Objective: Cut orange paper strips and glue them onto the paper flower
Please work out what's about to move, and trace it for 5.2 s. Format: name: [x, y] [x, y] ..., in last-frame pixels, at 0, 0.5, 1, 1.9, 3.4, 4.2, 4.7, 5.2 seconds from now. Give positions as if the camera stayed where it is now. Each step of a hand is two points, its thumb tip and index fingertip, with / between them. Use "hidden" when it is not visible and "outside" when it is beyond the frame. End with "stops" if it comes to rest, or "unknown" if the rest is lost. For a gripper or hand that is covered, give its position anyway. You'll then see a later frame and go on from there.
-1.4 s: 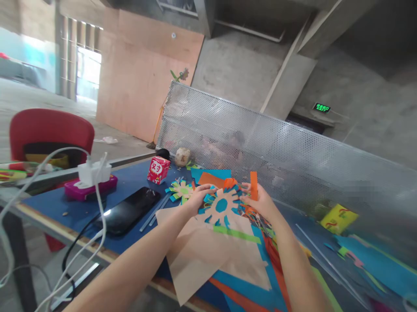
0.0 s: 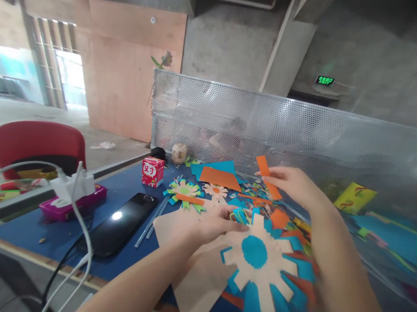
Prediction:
peach and blue paper flower: [255, 252] [254, 248] [250, 235] [249, 235] [247, 235] [249, 236] [249, 236] [246, 230]
orange paper strip: [268, 178] [257, 190] [250, 187] [241, 190] [245, 193] [247, 189] [252, 193] [257, 191]
left hand: [249, 227]/[251, 221] [251, 228]/[252, 218] [248, 218]/[244, 199] [246, 217]/[247, 215] [246, 217]/[244, 207] [248, 219]/[247, 209] [247, 218]/[246, 208] [243, 213]/[240, 204]
right hand: [263, 177]/[257, 172] [255, 190]/[252, 192] [249, 198]/[245, 194] [242, 192]/[242, 194] [246, 196]/[241, 198] [247, 192]/[247, 194] [251, 196]/[255, 200] [256, 193]/[267, 199]

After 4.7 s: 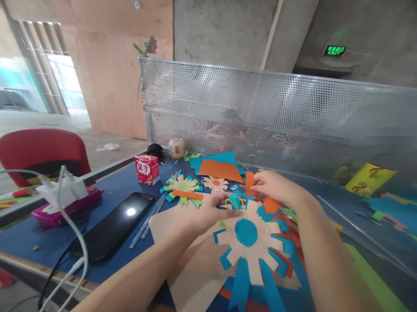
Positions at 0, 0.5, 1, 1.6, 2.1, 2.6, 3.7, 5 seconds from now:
peach and blue paper flower: [246, 232] [244, 226] [246, 222] [246, 226] [245, 224] [242, 224] [240, 223] [227, 204]
orange paper strip: [250, 185] [255, 183] [249, 182] [249, 178] [240, 180] [236, 184] [235, 185] [213, 174]
left hand: [243, 214]/[244, 201] [239, 207]/[237, 198] [238, 205]/[234, 199] [240, 208]/[231, 203] [238, 207]/[231, 203] [237, 204]/[230, 199] [239, 203]/[237, 192] [220, 187]/[217, 180]
right hand: [249, 188]/[253, 192] [253, 185]/[266, 190] [250, 194]/[252, 191] [251, 179]/[250, 181] [245, 184]/[244, 187] [244, 199]/[241, 193] [240, 197]/[239, 188] [239, 207]/[240, 202]

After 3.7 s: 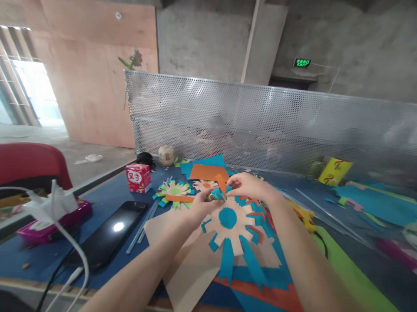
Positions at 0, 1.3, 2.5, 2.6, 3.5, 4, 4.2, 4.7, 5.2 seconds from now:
peach and blue paper flower: [228, 218] [216, 203] [214, 205] [214, 205] stops
orange paper strip: [222, 185] [203, 177] [198, 180] [198, 180] [204, 178] stops
left hand: [226, 200]/[224, 191] [209, 188]/[206, 183] [204, 186]/[202, 186] [204, 186]/[204, 185] [204, 180]/[206, 185] [208, 193]/[206, 180] [208, 192]/[205, 181] [206, 189]/[202, 182] [202, 184]/[202, 182]
right hand: [227, 195]/[226, 188] [227, 204]/[228, 201] [227, 208]/[227, 200] [228, 207]/[227, 201] stops

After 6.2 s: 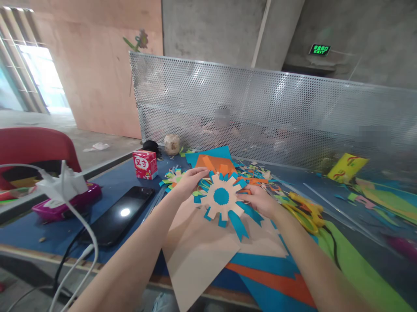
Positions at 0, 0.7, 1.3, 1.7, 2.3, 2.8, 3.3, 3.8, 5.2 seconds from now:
peach and blue paper flower: [222, 197] [220, 196] [221, 196] [223, 194] [215, 213] stops
orange paper strip: [210, 166] [209, 166] [209, 167] [211, 165] [185, 162] [200, 167] [206, 166] [210, 169] [209, 170]
yellow hot glue gun: [308, 208] [308, 208] [308, 208] [308, 208] [308, 208] [303, 201] [271, 162] [258, 177] [256, 177]
left hand: [211, 171]/[210, 171] [215, 182]/[212, 174] [216, 182]/[212, 175] [213, 170]/[211, 171] [194, 163]/[190, 164] [206, 167]/[203, 167] [210, 169]/[208, 167] [215, 174]/[214, 170] [212, 174]/[212, 170]
right hand: [236, 196]/[233, 191] [235, 194]/[234, 191] [236, 193]/[235, 189] [238, 190]/[238, 187] [269, 204]/[258, 198] [295, 199]/[304, 205] [272, 174]/[280, 166] [257, 189]/[268, 178] [261, 189]/[267, 182]

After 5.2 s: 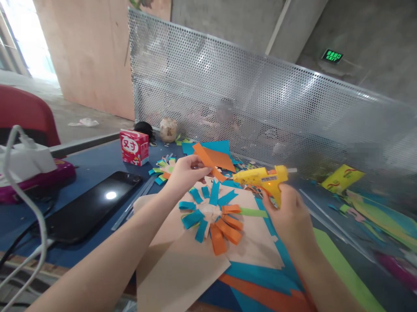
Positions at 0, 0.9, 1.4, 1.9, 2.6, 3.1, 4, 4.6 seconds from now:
orange paper strip: [209, 164] [209, 165] [209, 164] [209, 164] [206, 163] [202, 160] stops
yellow hot glue gun: [265, 179] [265, 181] [262, 180] [262, 180] [294, 193] [320, 233] stops
left hand: [213, 169]/[213, 164] [215, 171]/[214, 168] [214, 170]/[212, 167] [213, 170]/[212, 166] [211, 166]/[210, 164] [207, 166]/[207, 162] stops
right hand: [266, 193]/[275, 186] [261, 195]/[273, 187] [263, 195]/[272, 186] [265, 195]/[271, 185] [296, 199]/[299, 209] [258, 210]/[254, 203] [233, 236]/[222, 224] [218, 250]/[213, 209]

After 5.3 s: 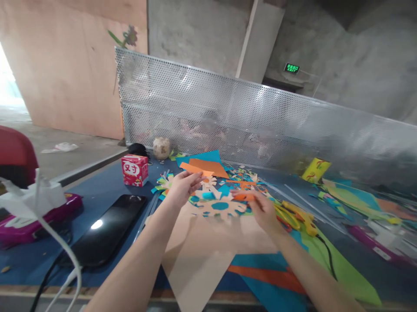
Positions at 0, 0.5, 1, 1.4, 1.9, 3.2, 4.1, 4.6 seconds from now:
peach and blue paper flower: [220, 206] [236, 185] [222, 200] [207, 214] [210, 211] [231, 218] [235, 217] [235, 216]
orange paper strip: [195, 172] [194, 174] [192, 175] [186, 174] [190, 175] [202, 171] [215, 177] [216, 178]
left hand: [201, 173]/[199, 172] [200, 174]/[196, 174] [198, 177]/[194, 177] [193, 176]/[188, 177] [196, 176]/[190, 177] [208, 172]/[206, 171] [222, 185]/[222, 181] [223, 186]/[223, 183]
right hand: [247, 197]/[239, 196] [250, 181]/[246, 180] unknown

